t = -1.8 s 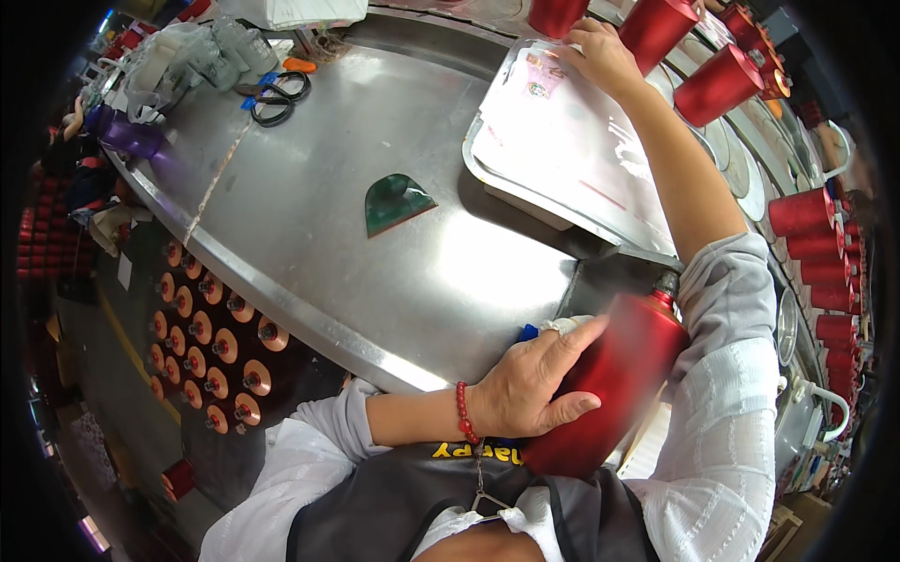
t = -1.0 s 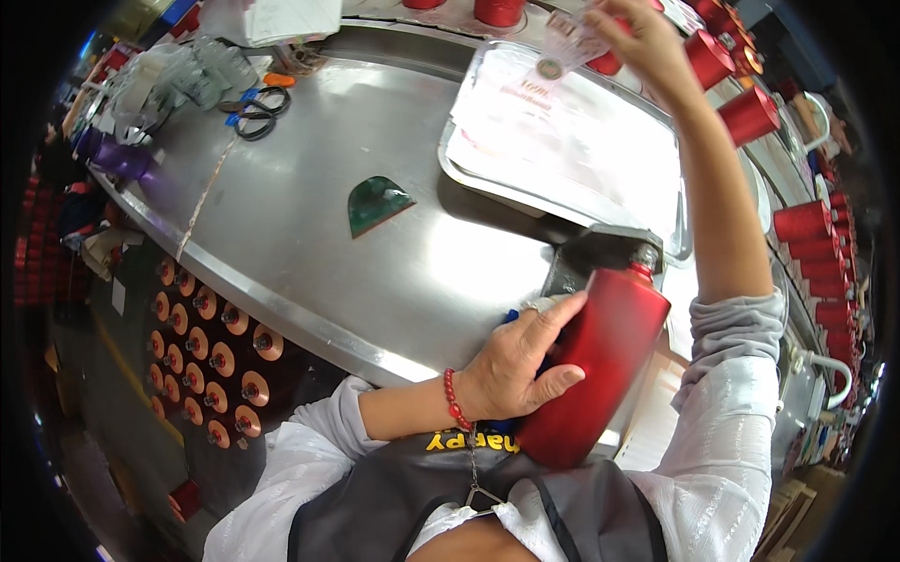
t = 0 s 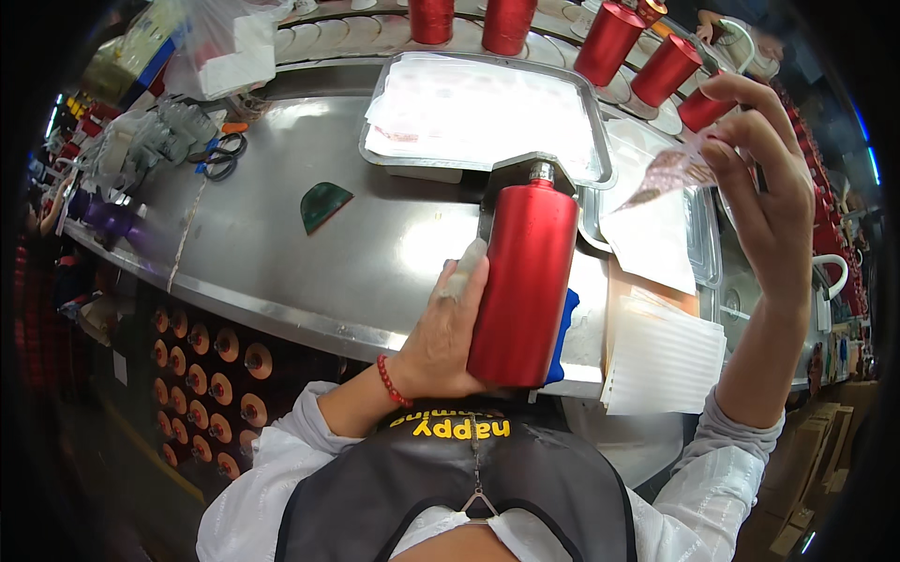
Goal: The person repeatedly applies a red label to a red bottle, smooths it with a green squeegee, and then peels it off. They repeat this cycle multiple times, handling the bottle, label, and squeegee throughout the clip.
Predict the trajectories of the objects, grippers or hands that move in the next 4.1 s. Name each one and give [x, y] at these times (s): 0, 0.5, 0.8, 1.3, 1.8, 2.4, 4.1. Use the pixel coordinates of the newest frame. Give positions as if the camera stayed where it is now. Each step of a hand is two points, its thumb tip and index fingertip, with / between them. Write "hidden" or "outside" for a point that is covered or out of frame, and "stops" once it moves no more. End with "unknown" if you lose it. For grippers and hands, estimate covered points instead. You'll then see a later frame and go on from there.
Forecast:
red bottle: [525, 281] [528, 296] [524, 301] [531, 292] [535, 284] [531, 284] [540, 289]
translucent printed label: [672, 171] [609, 262] [565, 316] [545, 294] stops
left hand: [521, 383]/[490, 264] [517, 380]/[508, 271] [509, 390]/[500, 268] [524, 365]/[493, 253] [546, 314]/[547, 231] [546, 220]/[523, 179] [539, 324]/[547, 234]

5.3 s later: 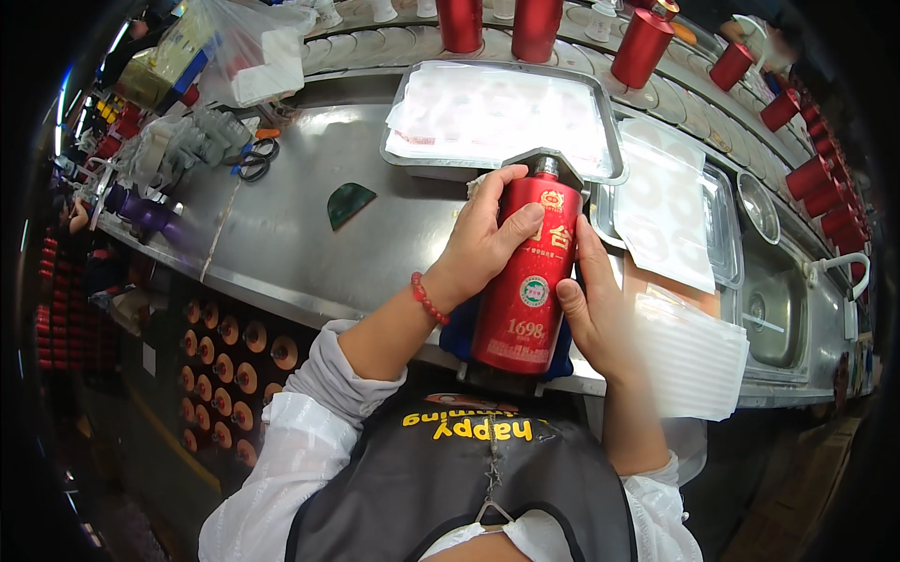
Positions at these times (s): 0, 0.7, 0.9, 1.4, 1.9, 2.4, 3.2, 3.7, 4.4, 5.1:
translucent printed label: [536, 277] [536, 273] [537, 276] [542, 276] [536, 273] [531, 293] [540, 271] [529, 309] [534, 277] [539, 276]
green squeegee: [349, 204] [349, 204] [349, 204] [349, 204] [357, 198] [518, 232] [465, 320] [519, 245] [463, 254] [425, 260]
green squeegee: hidden hidden hidden [557, 169] [499, 337] [573, 239] [584, 334] [571, 259] [547, 256] hidden
right hand: [555, 281]/[583, 218] [540, 355]/[581, 234] [540, 358]/[581, 235] [556, 209]/[567, 193] [543, 324]/[537, 317] [576, 209]/[580, 208] [586, 319]/[591, 303] [572, 246]/[577, 230] [576, 274]/[568, 259] [688, 344]/[684, 316]

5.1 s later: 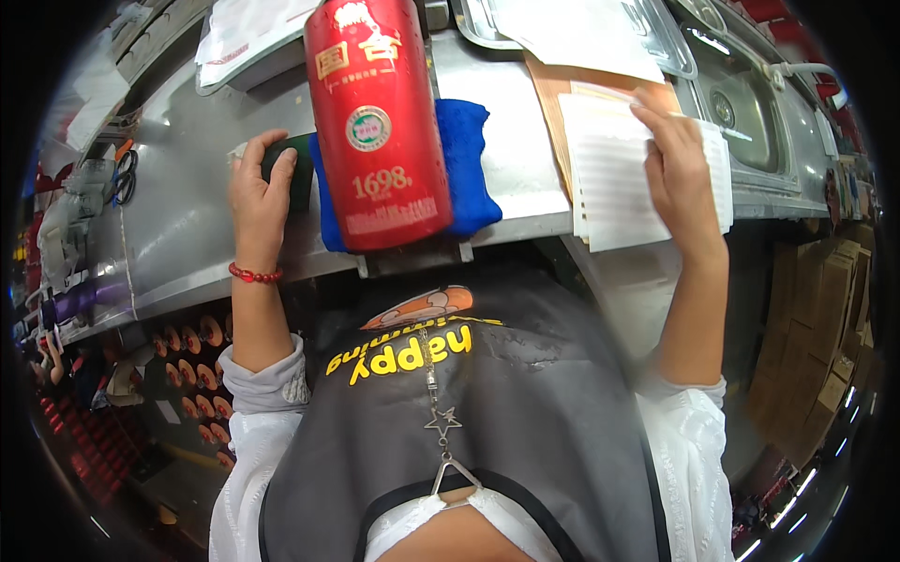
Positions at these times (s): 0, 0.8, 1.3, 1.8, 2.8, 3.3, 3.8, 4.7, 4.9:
green squeegee: hidden hidden [758, 268] [785, 310] hidden hidden hidden [743, 55] [784, 235]
translucent white cover sheet: [626, 169] [654, 169] [750, 178] [767, 279] hidden hidden hidden hidden hidden
translucent white cover sheet: [577, 31] [577, 31] [577, 31] [577, 31] outside outside outside outside [795, 168]
left hand: [290, 151]/[281, 132] [529, 264]/[564, 250] [581, 231]/[605, 195] [572, 224]/[591, 181] [529, 268]/[565, 245] [390, 232]/[400, 202] [316, 211]/[318, 182] [297, 206]/[308, 175] [303, 208]/[313, 173]
right hand: [648, 150]/[630, 115] [636, 228]/[642, 223] [788, 250]/[787, 234] [803, 319]/[804, 308] [564, 51]/[568, 37] [559, 49]/[563, 42] outside [756, 21]/[751, 16] [804, 209]/[798, 194]

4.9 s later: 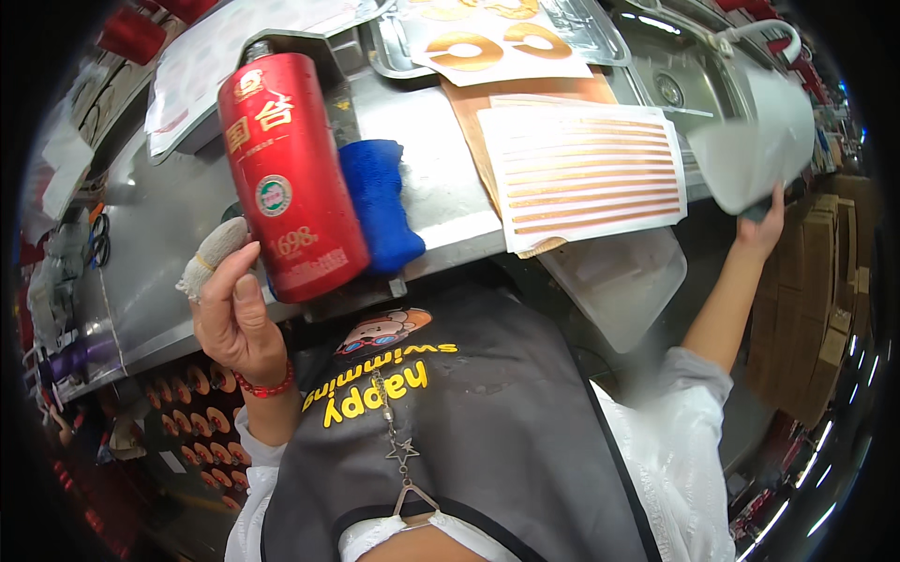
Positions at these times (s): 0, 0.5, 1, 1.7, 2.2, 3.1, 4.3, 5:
red bottle: [290, 176] [290, 176] [290, 176] [290, 176] [293, 171] [298, 165] stops
translucent printed label: [274, 183] [274, 183] [274, 183] [274, 183] [279, 181] [288, 174] [292, 174] [296, 172]
thin gold decal strip: [596, 219] [596, 219] [569, 236] [434, 263] [335, 273] [339, 267] stops
left hand: [241, 274]/[246, 241] [325, 288]/[327, 255] [379, 298]/[385, 278] [343, 329]/[298, 240] [300, 282]/[296, 286] [304, 274]/[300, 282] stops
right hand: [772, 181]/[765, 166] [645, 211]/[635, 190] [584, 245]/[587, 225] [500, 259]/[494, 254] [364, 262]/[381, 250] [362, 255]/[391, 242] [364, 256]/[393, 241] [366, 252]/[398, 240]

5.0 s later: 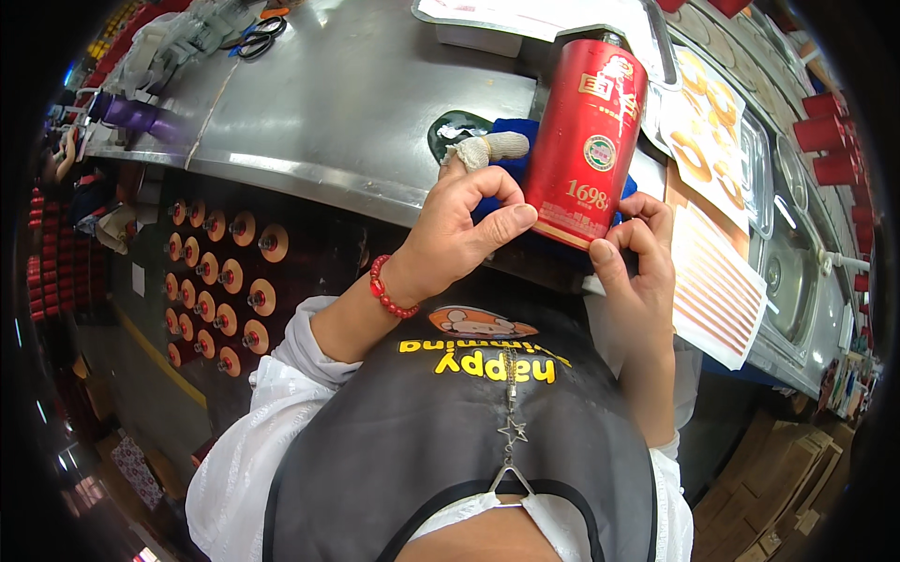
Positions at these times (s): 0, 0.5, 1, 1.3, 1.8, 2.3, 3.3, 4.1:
translucent printed label: [600, 146] [605, 146] [608, 147] [606, 146] [609, 146] [598, 145] [593, 142] [573, 136]
thin gold decal strip: [562, 235] [563, 235] [566, 233] [564, 232] [569, 231] [586, 245] [593, 250] [598, 251]
left hand: [531, 216]/[511, 217] [533, 217]/[517, 214] [525, 216]/[516, 214] [525, 214]/[514, 210] [504, 254]/[523, 211] [529, 257]/[562, 262] [528, 266]/[552, 269] [533, 263]/[548, 276]
right hand: [588, 241]/[608, 251] [594, 243]/[614, 255] [599, 245]/[617, 257] [601, 245]/[619, 257] [603, 247]/[621, 258] [619, 236]/[603, 255] [628, 268]/[636, 276] [625, 263]/[631, 271]

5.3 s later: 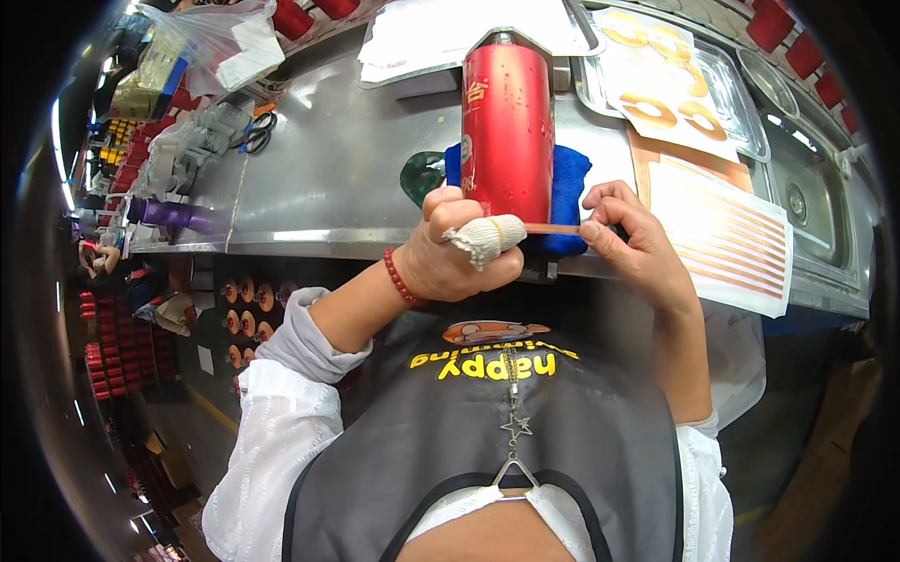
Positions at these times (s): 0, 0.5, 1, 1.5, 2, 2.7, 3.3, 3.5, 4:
translucent printed label: [472, 133] [474, 102] hidden hidden hidden hidden hidden hidden hidden
thin gold decal strip: [551, 229] [558, 228] [563, 228] [553, 229] [552, 228] [559, 228] [533, 226] [527, 228] [546, 227]
left hand: [496, 247]/[508, 257] [499, 251]/[516, 258] [509, 247]/[526, 256] [502, 247]/[517, 258] [502, 249]/[517, 258] [541, 228]/[572, 196] [497, 214]/[476, 152] [479, 238]/[481, 224] [491, 238]/[519, 229]
right hand: [583, 232]/[599, 241] [580, 232]/[595, 240] [580, 233]/[596, 243] [575, 232]/[590, 246] [570, 234]/[586, 242] [570, 235]/[582, 234] [550, 251]/[567, 242] [550, 250]/[568, 242] [557, 248]/[574, 241]

